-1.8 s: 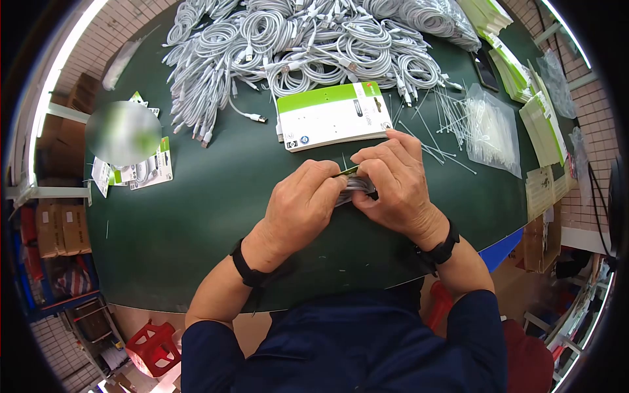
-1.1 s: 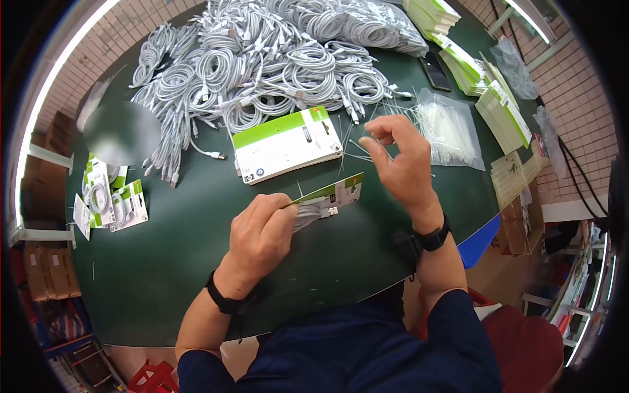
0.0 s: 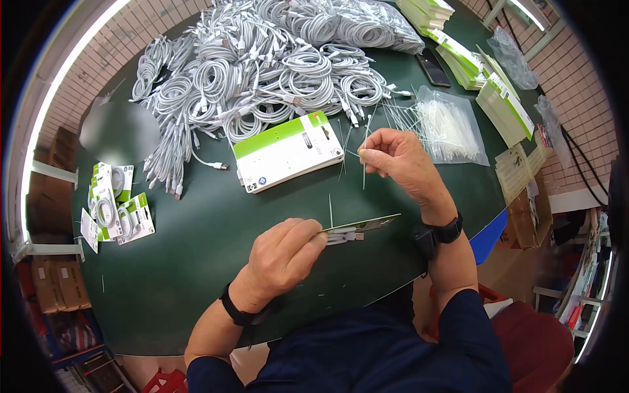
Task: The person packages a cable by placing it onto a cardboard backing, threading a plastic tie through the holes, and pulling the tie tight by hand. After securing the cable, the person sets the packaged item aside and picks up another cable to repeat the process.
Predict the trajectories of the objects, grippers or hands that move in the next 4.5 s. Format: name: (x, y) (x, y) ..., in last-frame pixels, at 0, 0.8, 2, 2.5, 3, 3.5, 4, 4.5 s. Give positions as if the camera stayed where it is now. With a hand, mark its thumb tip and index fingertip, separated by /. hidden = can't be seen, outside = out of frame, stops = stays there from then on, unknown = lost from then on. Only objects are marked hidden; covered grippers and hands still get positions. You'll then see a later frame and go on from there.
green and white cardboard backing card: (352, 226) (345, 231) (343, 230) (345, 230) (348, 229) (354, 229) (355, 227) (338, 230)
coiled white USB cable: (338, 237) (339, 240) (338, 239) (339, 238) (341, 238) (346, 238) (346, 238) (323, 243)
white plastic zip tie: (365, 155) (337, 177) (338, 189) (333, 192) (330, 196) (339, 215) (340, 244) (317, 202)
left hand: (316, 238)/(319, 237) (321, 247)/(325, 238) (323, 247)/(323, 239) (322, 242)/(323, 238) (320, 239)/(324, 239) (326, 241)/(329, 240) (325, 242)/(325, 241) (308, 234)/(309, 222)
right hand: (362, 154)/(362, 157) (332, 178)/(333, 183) (333, 188)/(336, 192) (326, 189)/(333, 195) (325, 197)/(333, 203) (333, 199)/(333, 204) (337, 217)/(327, 218) (359, 161)/(353, 154)

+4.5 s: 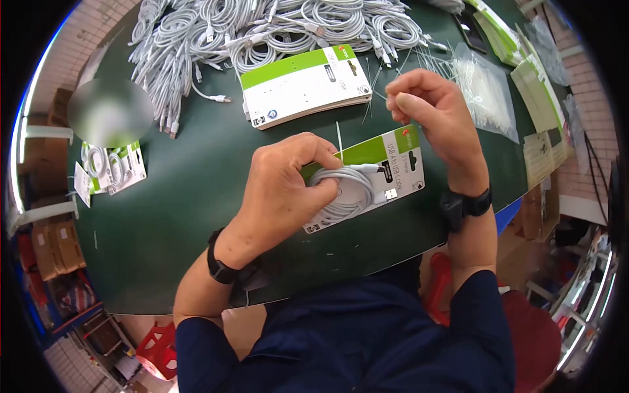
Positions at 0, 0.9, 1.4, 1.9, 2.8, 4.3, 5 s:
green and white cardboard backing card: (362, 179) (339, 183) (349, 189) (352, 187) (357, 189) (348, 177) (341, 173)
coiled white USB cable: (342, 193) (333, 179) (340, 189) (343, 188) (347, 193) (336, 179) (332, 176)
white plastic zip tie: (339, 142) (324, 129) (337, 139) (335, 142) (337, 142) (338, 157) (336, 156)
left hand: (324, 181)/(327, 166) (322, 163)/(326, 151) (326, 173)/(327, 166) (330, 173)/(330, 165) (337, 177)/(338, 170) (327, 162)/(333, 150) (318, 159)/(326, 147)
right hand: (396, 100)/(387, 92) (344, 160)/(338, 143) (339, 150)/(333, 133) (332, 142)/(340, 138) (330, 137)/(336, 131) (357, 173)/(341, 164) (343, 162)/(357, 162)

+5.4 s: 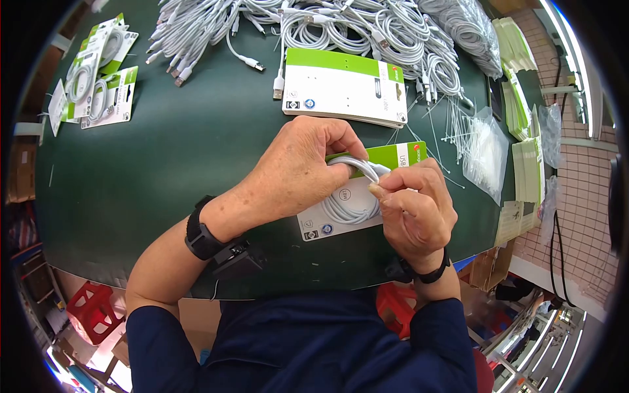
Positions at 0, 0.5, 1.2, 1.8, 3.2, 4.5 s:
green and white cardboard backing card: (362, 192) (360, 191) (359, 192) (359, 195) (392, 202) (394, 219)
coiled white USB cable: (351, 191) (349, 190) (349, 191) (347, 195) (364, 209) (384, 221)
white plastic zip tie: (372, 177) (370, 176) (366, 173) (361, 176) (359, 188) (368, 182)
left hand: (345, 170)/(354, 160) (346, 170)/(353, 160) (343, 171)/(353, 162) (342, 175)/(354, 167) (342, 186)/(369, 175) (359, 224)/(388, 213)
right hand: (370, 189)/(392, 198) (368, 185)/(387, 194) (368, 187)/(376, 190) (366, 190)/(363, 181) (383, 206)/(370, 160) (386, 175)/(390, 175)

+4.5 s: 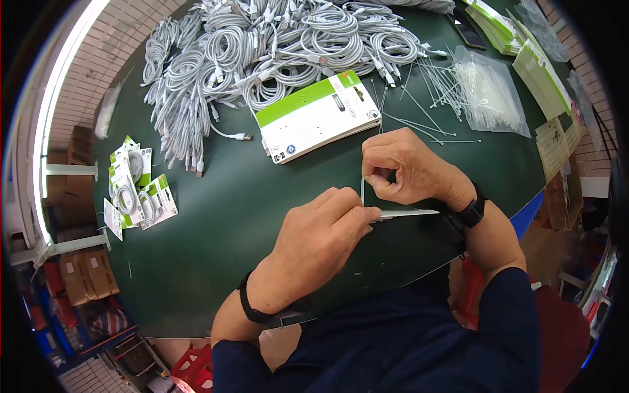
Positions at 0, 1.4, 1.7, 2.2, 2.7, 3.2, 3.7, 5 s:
green and white cardboard backing card: (388, 213) (348, 132) (354, 133) (360, 130) (369, 127) (369, 126) (369, 122) (374, 124)
coiled white USB cable: (379, 219) (346, 158) (359, 159) (367, 156) (370, 151) (372, 154) (374, 150) (377, 151)
left hand: (362, 230)/(375, 212) (347, 190)/(352, 168) (372, 190)/(371, 172) (378, 183)/(374, 175) (382, 182)/(382, 177) (361, 140)/(354, 118) (359, 142)/(334, 107) (354, 170)/(325, 137)
right hand: (377, 175)/(378, 174) (363, 141)/(352, 125) (373, 139)/(363, 124) (370, 135)/(373, 123) (372, 131)/(375, 119) (376, 133)/(376, 113) (380, 124)/(375, 109) (379, 128)/(382, 112)

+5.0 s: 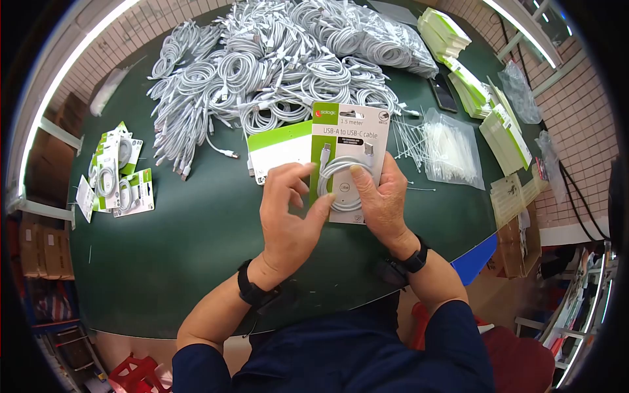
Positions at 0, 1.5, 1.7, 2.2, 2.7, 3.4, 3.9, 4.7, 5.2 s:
green and white cardboard backing card: (347, 162) (336, 176) (333, 177) (322, 176) (318, 185) (322, 188) (324, 191) (296, 179) (288, 178)
coiled white USB cable: (346, 184) (333, 197) (327, 193) (321, 188) (327, 188) (325, 194) (328, 202) (299, 185) (292, 181)
left hand: (325, 196)/(308, 165) (325, 204)/(323, 193) (314, 197)/(308, 179) (302, 172)/(289, 126) (317, 186)/(312, 166) (323, 193)/(314, 168) (322, 187)/(318, 173) (285, 176)/(283, 162) (277, 167)/(279, 155)
right hand: (351, 166)/(355, 155) (341, 182)/(337, 165) (348, 176)/(358, 139) (335, 191)/(334, 146) (339, 187)/(338, 150) (329, 184)/(325, 170) (326, 188)/(318, 176) (380, 173)/(384, 164) (381, 167)/(386, 159)

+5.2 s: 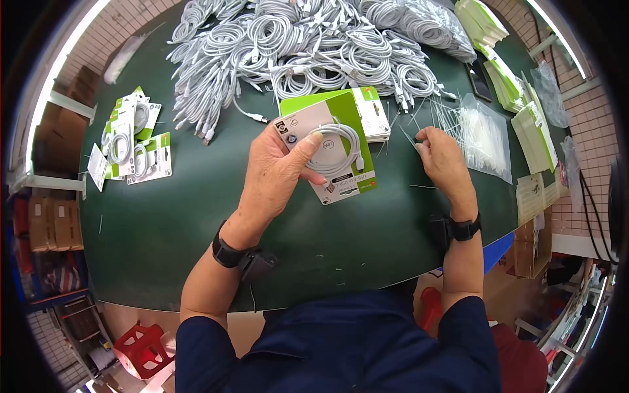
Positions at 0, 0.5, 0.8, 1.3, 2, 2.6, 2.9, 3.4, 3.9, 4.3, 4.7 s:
green and white cardboard backing card: (328, 147) (341, 155) (357, 165) (359, 170) (342, 149) (336, 146) (338, 149) (341, 147) (336, 152) stops
coiled white USB cable: (332, 150) (347, 166) (360, 178) hidden hidden hidden hidden hidden hidden hidden hidden
white plastic zip tie: (409, 139) (409, 139) (409, 139) (426, 145) (407, 165) (420, 145) (407, 140) (404, 146) (425, 186) (405, 196) (402, 193)
left hand: (319, 134)/(319, 122) (336, 161)/(330, 150) (353, 181)/(347, 164) (354, 198)/(357, 166) (347, 178)/(355, 158) (341, 176)/(337, 164) (342, 178)/(340, 168) (338, 177)/(340, 168) (352, 184)/(338, 173) stops
right hand: (418, 146)/(422, 138) (416, 146)/(422, 147) (418, 151)/(420, 139) (421, 137)/(422, 134) (401, 136)/(398, 132) (406, 145)/(398, 136) (402, 148)/(401, 144) (398, 148)/(395, 141) (384, 178)/(399, 167) (372, 183)/(387, 177) (372, 185)/(385, 178)

